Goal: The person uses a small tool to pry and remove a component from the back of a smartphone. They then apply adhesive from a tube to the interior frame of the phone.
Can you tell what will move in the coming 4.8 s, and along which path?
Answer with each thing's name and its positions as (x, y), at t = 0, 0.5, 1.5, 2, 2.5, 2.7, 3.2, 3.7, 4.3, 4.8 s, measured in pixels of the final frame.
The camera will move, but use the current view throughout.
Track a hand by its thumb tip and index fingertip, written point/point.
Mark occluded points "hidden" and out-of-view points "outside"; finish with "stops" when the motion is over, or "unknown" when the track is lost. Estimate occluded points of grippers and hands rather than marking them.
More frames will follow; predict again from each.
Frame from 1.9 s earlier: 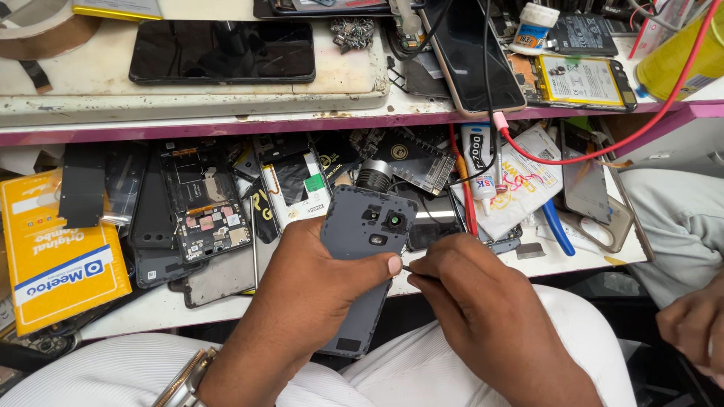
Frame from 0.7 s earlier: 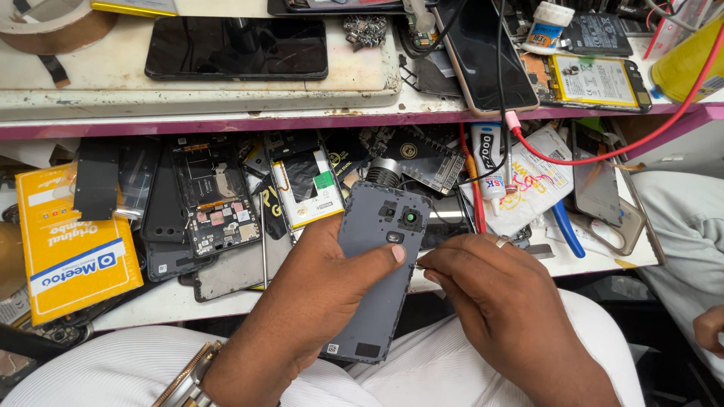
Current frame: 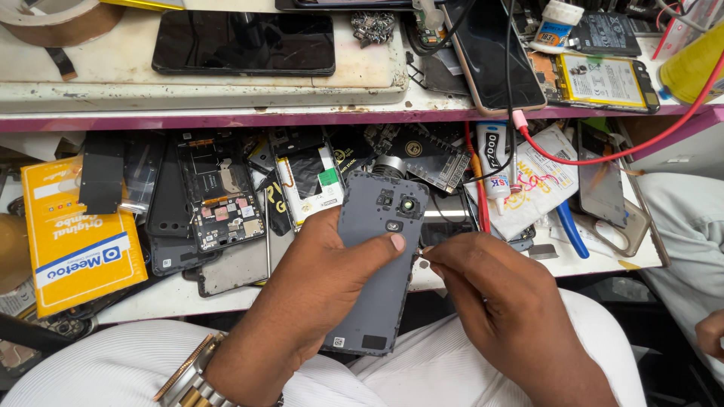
thin black pry tool: hidden (425, 265) (420, 267) (437, 275) (414, 274) (431, 260) hidden hidden hidden hidden
left hand: (397, 238)/(403, 226) (412, 256)/(408, 231) (407, 261)/(403, 233) (412, 259)/(408, 231) (410, 250)/(404, 225) (405, 243)/(408, 229) (413, 258)/(407, 228) (411, 262)/(398, 227) (411, 260)/(399, 228) (414, 253)/(408, 225)
right hand: (442, 274)/(434, 253) (434, 276)/(430, 258) (430, 283)/(428, 269) (419, 289)/(429, 269) (425, 289)/(424, 277) (438, 272)/(435, 255) (430, 276)/(428, 255) (437, 282)/(429, 265) (434, 283)/(436, 269) (430, 284)/(435, 275)

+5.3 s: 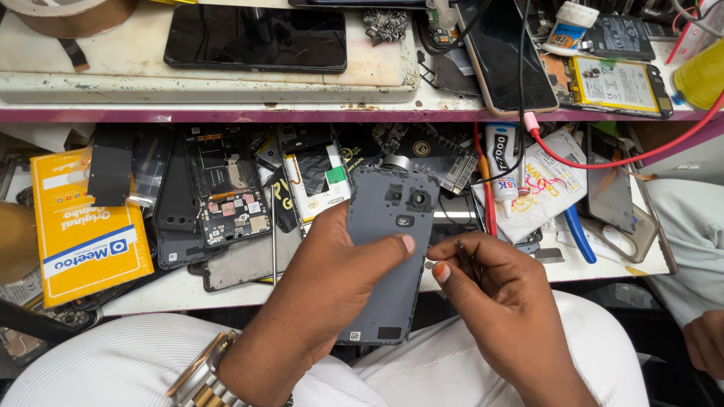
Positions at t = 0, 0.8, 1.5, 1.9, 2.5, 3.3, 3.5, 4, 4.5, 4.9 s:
gray phone back cover: (385, 257) (412, 255) (404, 276) (392, 263) (432, 255) (438, 261) (423, 255) (396, 263) (367, 250) (371, 253)
thin black pry tool: (466, 260) (468, 263) (478, 259) (487, 270) hidden hidden hidden (500, 278) (542, 286) (579, 294)
left hand: (408, 242)/(413, 220) (424, 256)/(421, 232) (423, 252)/(423, 230) (411, 241)/(413, 219) (422, 281)/(432, 243) (416, 289)/(436, 253) (411, 276)/(407, 217) (400, 272)/(401, 210) (385, 251)/(377, 192) (383, 255)/(377, 199)
right hand: (437, 272)/(431, 261) (440, 270)/(438, 276) (456, 260)/(447, 276) (457, 277)/(443, 271) (445, 274)/(455, 276) (449, 282)/(467, 278) (469, 280)/(474, 274) (474, 303)/(462, 289) (476, 260)/(458, 280) (614, 218)/(578, 230)

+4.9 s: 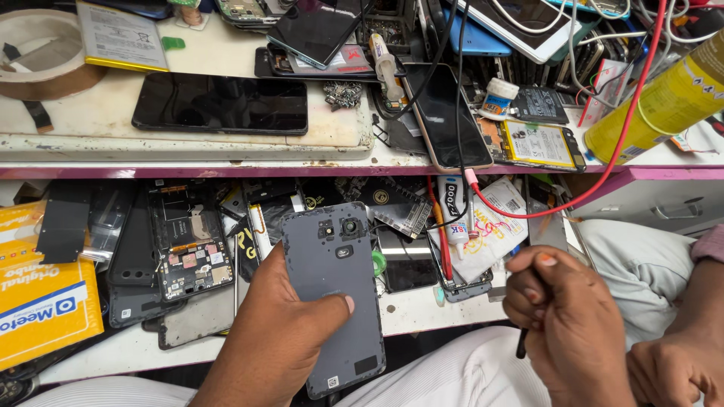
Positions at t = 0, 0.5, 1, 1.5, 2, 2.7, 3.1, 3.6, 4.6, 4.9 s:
gray phone back cover: (336, 297) (315, 284) (286, 266) (207, 240) (262, 254) (399, 218) (405, 208) stops
thin black pry tool: (526, 328) (526, 298) (519, 223) (515, 223) (502, 216) stops
open phone with white battery and green sticker: (277, 219) (277, 219) (277, 219) (277, 219) (277, 219) (277, 219) (277, 223) (275, 233) (381, 302) (359, 298)
T-7000 glue tube: (452, 203) (452, 203) (452, 203) (452, 203) (452, 203) (452, 203) (450, 204) (480, 213) (597, 309) (439, 254)
small white glue cap: (459, 250) (459, 250) (459, 250) (459, 250) (459, 250) (459, 249) (459, 249) (524, 241) hidden hidden
left hand: (346, 300)/(340, 246) (328, 289)/(321, 234) (307, 271)/(302, 226) (211, 218)/(194, 181) (256, 225)/(255, 194) (310, 259)/(260, 210) (323, 262)/(269, 190) (280, 231)/(247, 183) (397, 362)/(404, 279) (359, 274)/(392, 283)
right hand: (547, 258)/(519, 269) (591, 255)/(564, 248) (579, 219)/(560, 204) (608, 233)/(583, 229) (428, 359)/(400, 320) (437, 256)/(438, 244) (470, 249)/(483, 248) (518, 240)/(519, 243) (625, 261)/(610, 276) (540, 254)/(522, 258)

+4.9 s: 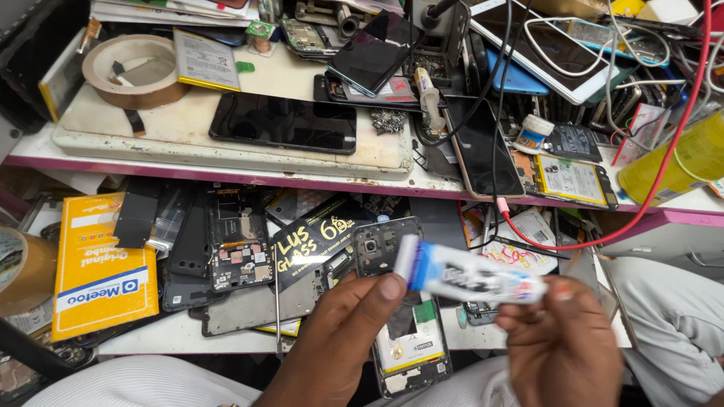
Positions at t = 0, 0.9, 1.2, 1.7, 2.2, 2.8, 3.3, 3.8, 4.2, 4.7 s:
open phone with white battery and green sticker: (402, 308) (380, 316) (379, 312) (352, 283) (377, 320) (378, 302) (407, 340) (413, 340) (413, 340) (410, 335)
T-7000 glue tube: (469, 277) (395, 298) (389, 295) (352, 263) (387, 298) (584, 330) (548, 332) (544, 324) stops
small white glue cap: hidden (472, 310) (467, 306) (490, 298) hidden hidden hidden hidden hidden hidden
left hand: (400, 287)/(425, 299) (354, 250)/(367, 277) (342, 248)/(358, 274) (296, 230)/(333, 244) (346, 257)/(355, 279) (336, 253)/(372, 274) (403, 349)/(404, 278) (410, 356)/(410, 279) (410, 352)/(410, 276) (412, 347)/(410, 274)
right hand: (568, 287)/(551, 289) (467, 316)/(472, 293) (478, 319)/(487, 312) (489, 301)/(490, 298) (448, 342)/(442, 289) (536, 333)/(516, 292) (539, 312)/(500, 278) (530, 292)/(487, 273) stops

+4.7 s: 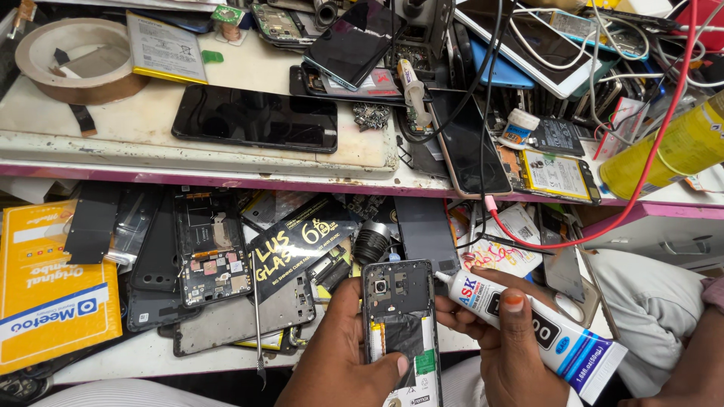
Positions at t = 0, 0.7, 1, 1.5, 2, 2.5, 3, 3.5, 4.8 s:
open phone with white battery and green sticker: (402, 350) (394, 342) (390, 336) (387, 335) (383, 329) (375, 323) (365, 311) (361, 304) (337, 291)
T-7000 glue tube: (535, 329) (529, 333) (524, 333) (524, 334) (520, 334) (517, 337) (510, 335) (509, 335) (505, 343)
left hand: (402, 358)/(398, 281) (394, 349)/(385, 266) (394, 336)/(376, 259) (389, 341)/(377, 259) (384, 338)/(372, 259) (378, 328)/(363, 257) (366, 320)/(349, 249) (368, 305)/(349, 238) (342, 293)/(327, 233)
right hand: (519, 294)/(477, 276) (511, 299)/(469, 282) (505, 300)/(464, 282) (504, 298)/(464, 282) (500, 301)/(464, 282) (495, 301)/(462, 285) (486, 304)/(458, 291) (483, 302)/(454, 290) (474, 313)/(447, 297)

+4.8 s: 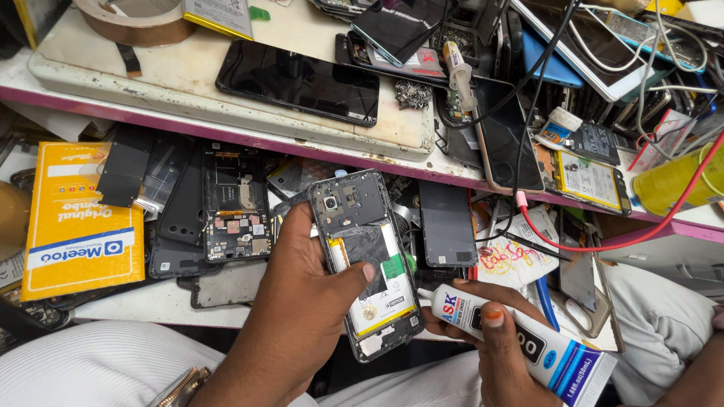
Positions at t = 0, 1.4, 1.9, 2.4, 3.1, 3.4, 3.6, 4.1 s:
open phone with white battery and green sticker: (365, 266) (350, 247) (339, 236) stops
T-7000 glue tube: (521, 339) (521, 341) (521, 341) (524, 340) (516, 346) (512, 347) (507, 348) (504, 354)
left hand: (371, 269)/(361, 208) (355, 254)/(337, 188) (346, 241)/(324, 188) (347, 240)/(324, 189) (348, 235)/(325, 189) (348, 236)/(324, 188) (347, 239)/(323, 193) (350, 241)/(330, 194)
right hand: (497, 305)/(464, 289) (495, 308)/(461, 287) (496, 307)/(461, 290) (500, 305)/(466, 289) (490, 316)/(456, 294) (484, 323)/(454, 298) (480, 323)/(451, 304) (473, 322)/(446, 305)

